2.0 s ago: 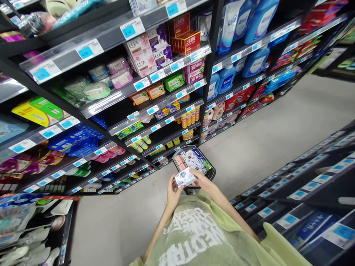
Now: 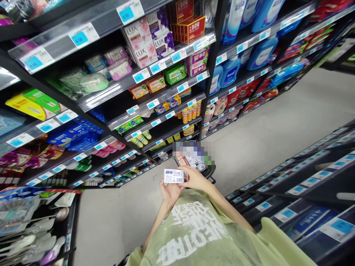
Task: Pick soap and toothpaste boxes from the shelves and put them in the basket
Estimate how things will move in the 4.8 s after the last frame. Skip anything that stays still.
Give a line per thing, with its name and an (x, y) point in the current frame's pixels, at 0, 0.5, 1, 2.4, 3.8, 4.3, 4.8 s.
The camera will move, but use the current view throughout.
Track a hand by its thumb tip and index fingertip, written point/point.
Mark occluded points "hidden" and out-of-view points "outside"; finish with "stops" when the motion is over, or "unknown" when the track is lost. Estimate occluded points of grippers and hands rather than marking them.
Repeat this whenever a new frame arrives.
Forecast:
white Safeguard soap box: (174, 176) (173, 176) (173, 176) (172, 176) (185, 174) (186, 177) (186, 180)
left hand: (163, 176)/(177, 173) (164, 176)/(175, 172) (163, 177)/(176, 172) (163, 177)/(176, 172) (187, 188)/(175, 167) (184, 184)/(176, 165) (183, 185)/(177, 167)
right hand: (182, 184)/(176, 169) (182, 185)/(175, 168) (181, 185)/(176, 169) (182, 185)/(176, 169) (189, 173)/(180, 162) (198, 178)/(182, 164) (198, 183)/(180, 166)

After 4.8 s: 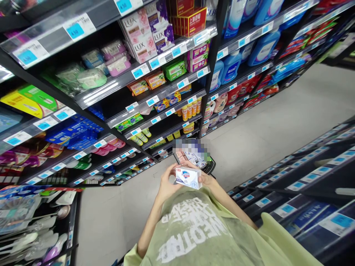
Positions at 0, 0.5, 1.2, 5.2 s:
white Safeguard soap box: (187, 177) (180, 168) (178, 163) outside
left hand: (184, 182)/(178, 164) (180, 175)/(172, 165) (173, 165)/(173, 156) (199, 147)/(201, 148)
right hand: (199, 180)/(181, 163) (189, 162)/(181, 159) (185, 164)/(183, 154) (198, 150)/(194, 151)

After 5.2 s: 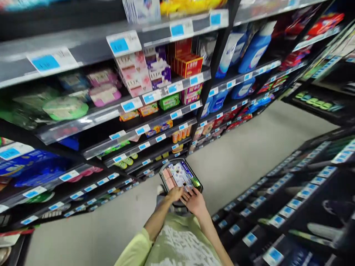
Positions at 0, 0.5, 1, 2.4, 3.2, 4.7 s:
left hand: (191, 188)/(193, 187) (138, 242)/(137, 241) (159, 201)/(159, 200) (187, 197)/(187, 198) (170, 202)/(171, 204) (176, 193)/(177, 194)

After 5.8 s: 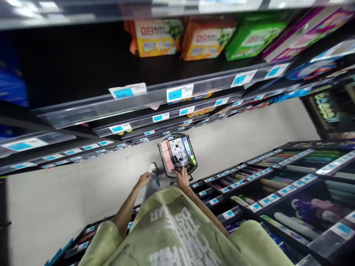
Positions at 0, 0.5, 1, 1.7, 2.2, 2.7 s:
dark blue toothpaste box: (177, 163) (150, 177) (138, 181) (164, 188) (203, 226) outside
left hand: (153, 173)/(153, 176) (143, 168)/(149, 170) (130, 176)/(133, 175) (158, 187)/(157, 177) (197, 238)/(192, 213) outside/(214, 257)
right hand: (178, 175)/(174, 171) (158, 191)/(153, 187) (158, 193)/(155, 185) (182, 197)/(180, 185) unknown

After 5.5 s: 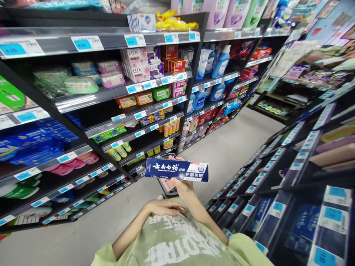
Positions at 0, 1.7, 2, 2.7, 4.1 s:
dark blue toothpaste box: hidden (178, 168) (178, 168) (175, 172) (147, 179)
left hand: (180, 217)/(189, 211) (179, 215)/(187, 210) (177, 196)/(181, 190) (152, 186)/(144, 170) (138, 185)/(160, 175)

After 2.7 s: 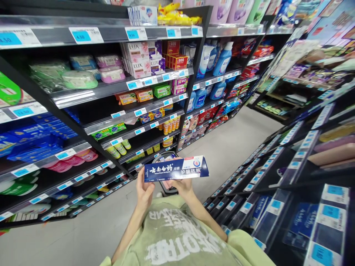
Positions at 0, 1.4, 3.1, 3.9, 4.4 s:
dark blue toothpaste box: (176, 169) (147, 176) (165, 173) (159, 175) (158, 172)
left hand: (153, 183)/(145, 167) (139, 182)/(161, 173) (136, 195)/(156, 194) (134, 195)/(148, 196) (136, 190)/(149, 193)
right hand: (167, 180)/(173, 160) (158, 181)/(154, 168) (173, 168)/(169, 161) (161, 183)/(164, 179) (161, 178)/(163, 168)

